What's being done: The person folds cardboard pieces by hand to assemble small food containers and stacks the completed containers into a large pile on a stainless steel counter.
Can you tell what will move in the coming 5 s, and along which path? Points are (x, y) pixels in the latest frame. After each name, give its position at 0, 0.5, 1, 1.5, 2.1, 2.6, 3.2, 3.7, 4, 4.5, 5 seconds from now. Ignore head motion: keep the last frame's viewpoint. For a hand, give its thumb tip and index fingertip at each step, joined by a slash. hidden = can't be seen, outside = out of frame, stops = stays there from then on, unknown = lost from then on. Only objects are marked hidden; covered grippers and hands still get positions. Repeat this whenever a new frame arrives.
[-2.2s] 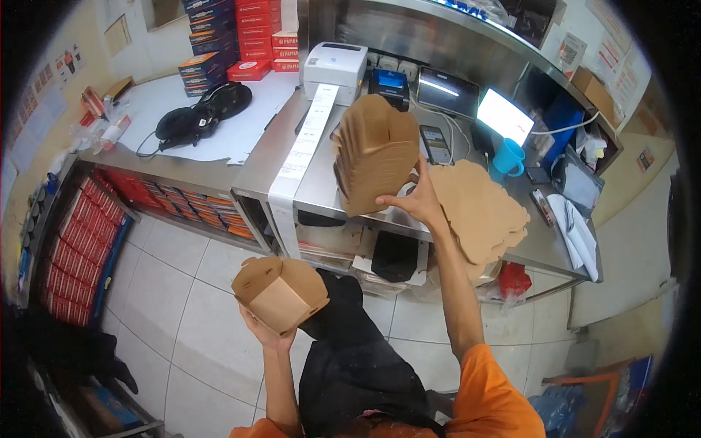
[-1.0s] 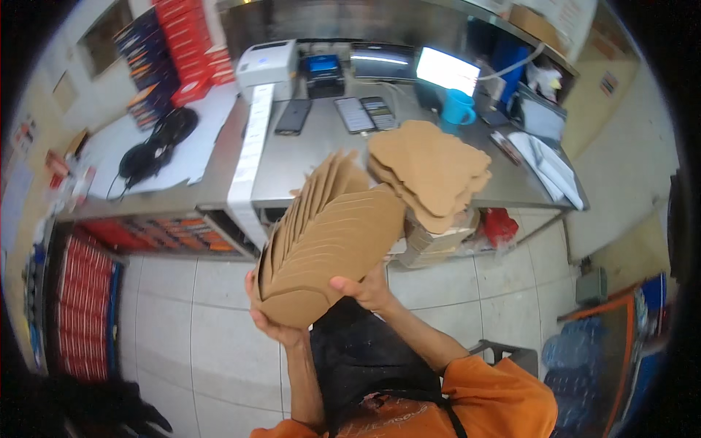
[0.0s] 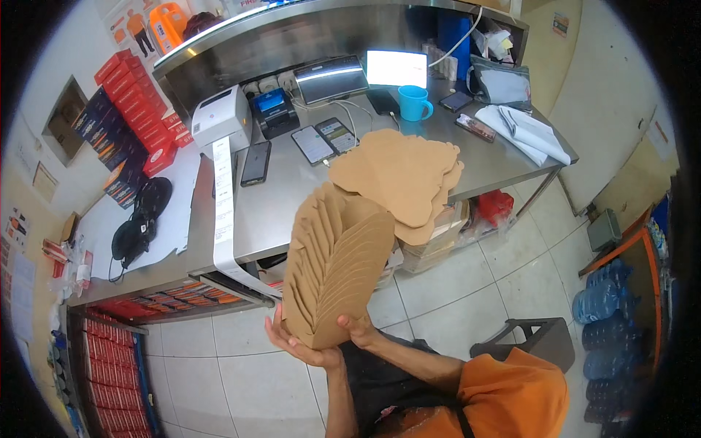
stack of nested cardboard containers: (332, 263) (272, 167) stops
foldable brown cardboard container blank: hidden hidden (396, 165) (396, 165) (395, 166) (400, 164) (378, 231) (348, 268) (356, 296) (328, 273) (299, 274)
left hand: (290, 336)/(273, 315) (303, 304)/(292, 292) (299, 321)/(293, 316) (366, 324)/(362, 320) (339, 318)/(339, 315) (323, 309)/(326, 310) (298, 331)/(294, 300) (337, 320)/(328, 295) (334, 325)/(324, 296) (332, 325)/(315, 312) (304, 337)/(307, 304)
right hand: (335, 316)/(334, 288) (288, 224)/(313, 165) (371, 203)/(378, 179) (361, 191)/(369, 171) (357, 186)/(358, 175) (351, 175)/(342, 165) (415, 164)/(415, 155) (352, 258)/(347, 230) (343, 297)/(333, 274) (361, 319)/(354, 311) (364, 308)/(374, 296)

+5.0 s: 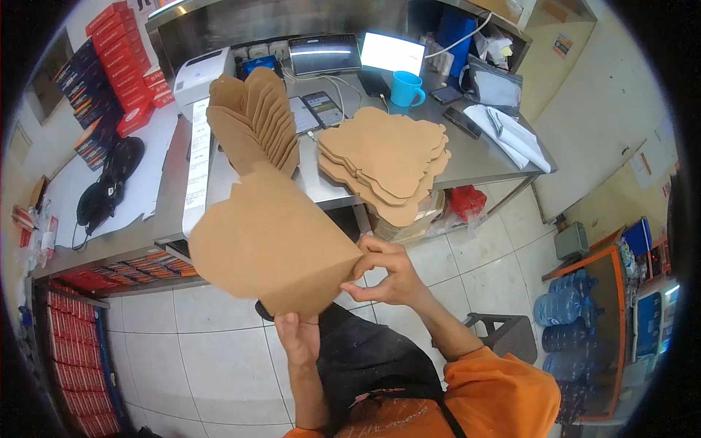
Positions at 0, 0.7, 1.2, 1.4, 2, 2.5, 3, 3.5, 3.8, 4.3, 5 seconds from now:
foldable brown cardboard container blank: (279, 246) (289, 261) (294, 265) (290, 264) (320, 272) (345, 315) (348, 294) (346, 300) (336, 300) (342, 320) (352, 326)
left hand: (281, 315)/(283, 280) (310, 299)/(303, 275) (315, 290)/(308, 273) (317, 292)/(308, 273) (339, 315)/(334, 292) (334, 317)/(335, 302) (337, 310)/(327, 288) (323, 296)/(319, 283) (323, 322)/(317, 285) (338, 316)/(335, 297) (349, 327)/(348, 312)
right hand: (347, 286)/(358, 275) (356, 302)/(352, 281) (346, 282)/(352, 272) (348, 281)/(353, 273) (351, 284)/(351, 239) (348, 303)/(341, 290) (353, 278)/(346, 256) (348, 274)/(347, 270) (348, 278)/(340, 271) (367, 301)/(344, 297) (372, 317)/(338, 283)

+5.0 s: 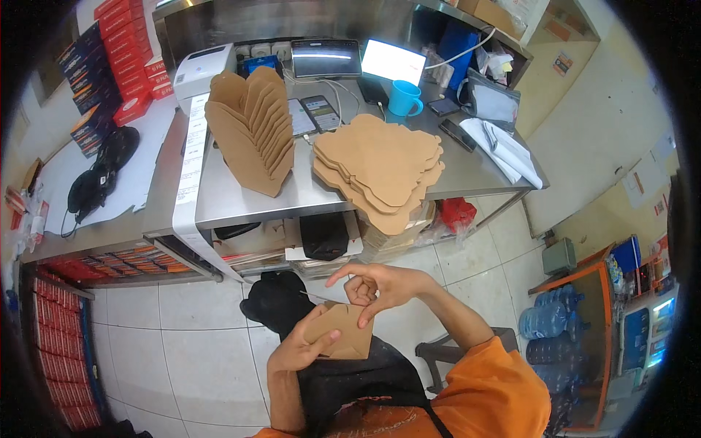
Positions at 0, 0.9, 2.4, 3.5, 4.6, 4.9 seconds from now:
foldable brown cardboard container blank: (340, 331) (332, 293) (313, 255) (325, 300) (326, 310) (333, 301)
left hand: (337, 332)/(335, 317) (329, 312)/(337, 303) (309, 302)/(283, 275) (331, 316)/(323, 297) (330, 307)/(319, 285) (288, 302)/(285, 299)
right hand: (360, 323)/(327, 288) (343, 281)/(328, 256) (345, 278)/(358, 277) (334, 295)/(322, 263) (339, 290)/(335, 280) (345, 270)/(346, 266)

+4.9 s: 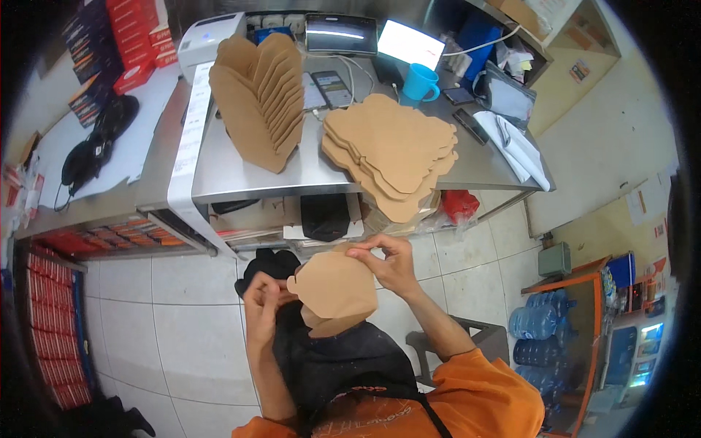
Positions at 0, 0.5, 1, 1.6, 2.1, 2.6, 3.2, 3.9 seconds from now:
foldable brown cardboard container blank: (335, 289) (332, 302) (336, 309) (330, 305) (330, 314) (334, 317) (287, 262) (285, 252)
left hand: (287, 288)/(285, 283) (324, 292)/(329, 280) (326, 298)/(330, 282) (321, 300)/(324, 278) (322, 304)/(327, 290) (337, 314)/(337, 284) (338, 274)/(340, 226) (283, 283)/(247, 235)
right hand: (350, 257)/(351, 253) (362, 289)/(349, 285) (372, 293)/(353, 295) (371, 283)/(364, 277) (365, 299)/(347, 297) (366, 312)/(354, 285) (324, 294)/(335, 229) (318, 300)/(323, 227)

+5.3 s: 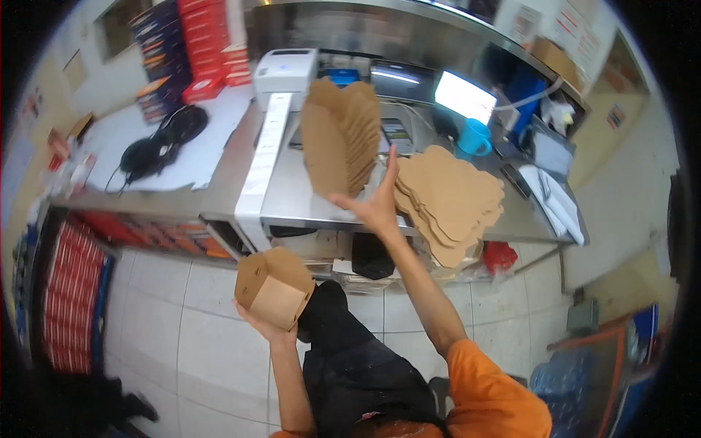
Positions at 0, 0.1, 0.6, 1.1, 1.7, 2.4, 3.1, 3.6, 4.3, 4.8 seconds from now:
stack of nested cardboard containers: (342, 140) (356, 141) (355, 217) (359, 240) (366, 247) (329, 243) (329, 184) (344, 148) stops
foldable brown cardboard container blank: (274, 288) (287, 283) (310, 298) (324, 297) (325, 292) hidden hidden hidden hidden hidden
foldable brown cardboard container blank: hidden hidden hidden hidden hidden (457, 197) (457, 197) (459, 193) (507, 168) (410, 313)
left hand: (235, 300)/(255, 275) (243, 295)/(264, 270) (264, 296)/(282, 265) (276, 293)/(284, 267) (281, 278)/(294, 260) (340, 309)/(307, 274) (356, 260)/(294, 218) (361, 232)/(311, 210) (391, 351)/(395, 342) (358, 340)/(368, 301)
right hand: (336, 201)/(395, 152) (349, 179)/(401, 137) (360, 252)/(400, 196) (360, 276)/(391, 228) (358, 282)/(373, 246) (357, 303)/(367, 241) (372, 260)/(395, 193) (431, 224)/(445, 199) (542, 214)/(537, 212) (436, 269)/(446, 244)

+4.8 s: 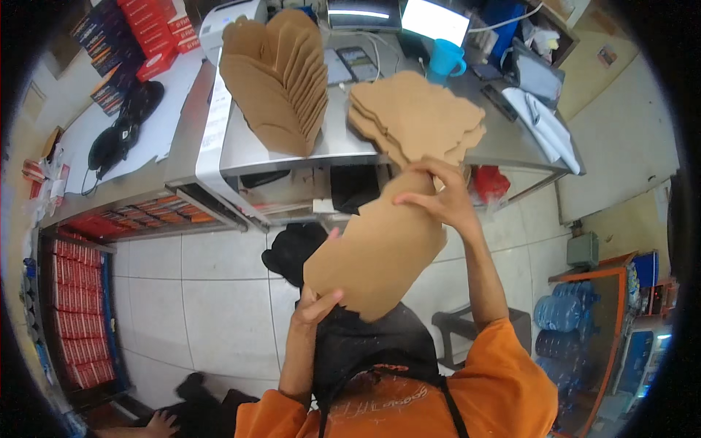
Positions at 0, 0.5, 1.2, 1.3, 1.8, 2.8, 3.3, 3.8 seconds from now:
foldable brown cardboard container blank: (378, 250) (346, 269) (355, 270) (356, 276) (349, 295) (341, 275) (356, 271) (356, 246)
left hand: (325, 288)/(333, 241) (310, 269)/(307, 240) (333, 246)/(326, 232) (331, 246)/(327, 233) (332, 257)/(339, 248) (336, 260)/(339, 248) (334, 250)/(334, 226) (339, 265)/(336, 241)
right hand: (402, 195)/(410, 165) (347, 246)/(345, 232) (372, 232)/(353, 220) (372, 236)/(354, 222) (377, 268)/(357, 259) (374, 272)/(364, 259) (370, 240)/(369, 223) (351, 249)/(340, 219)

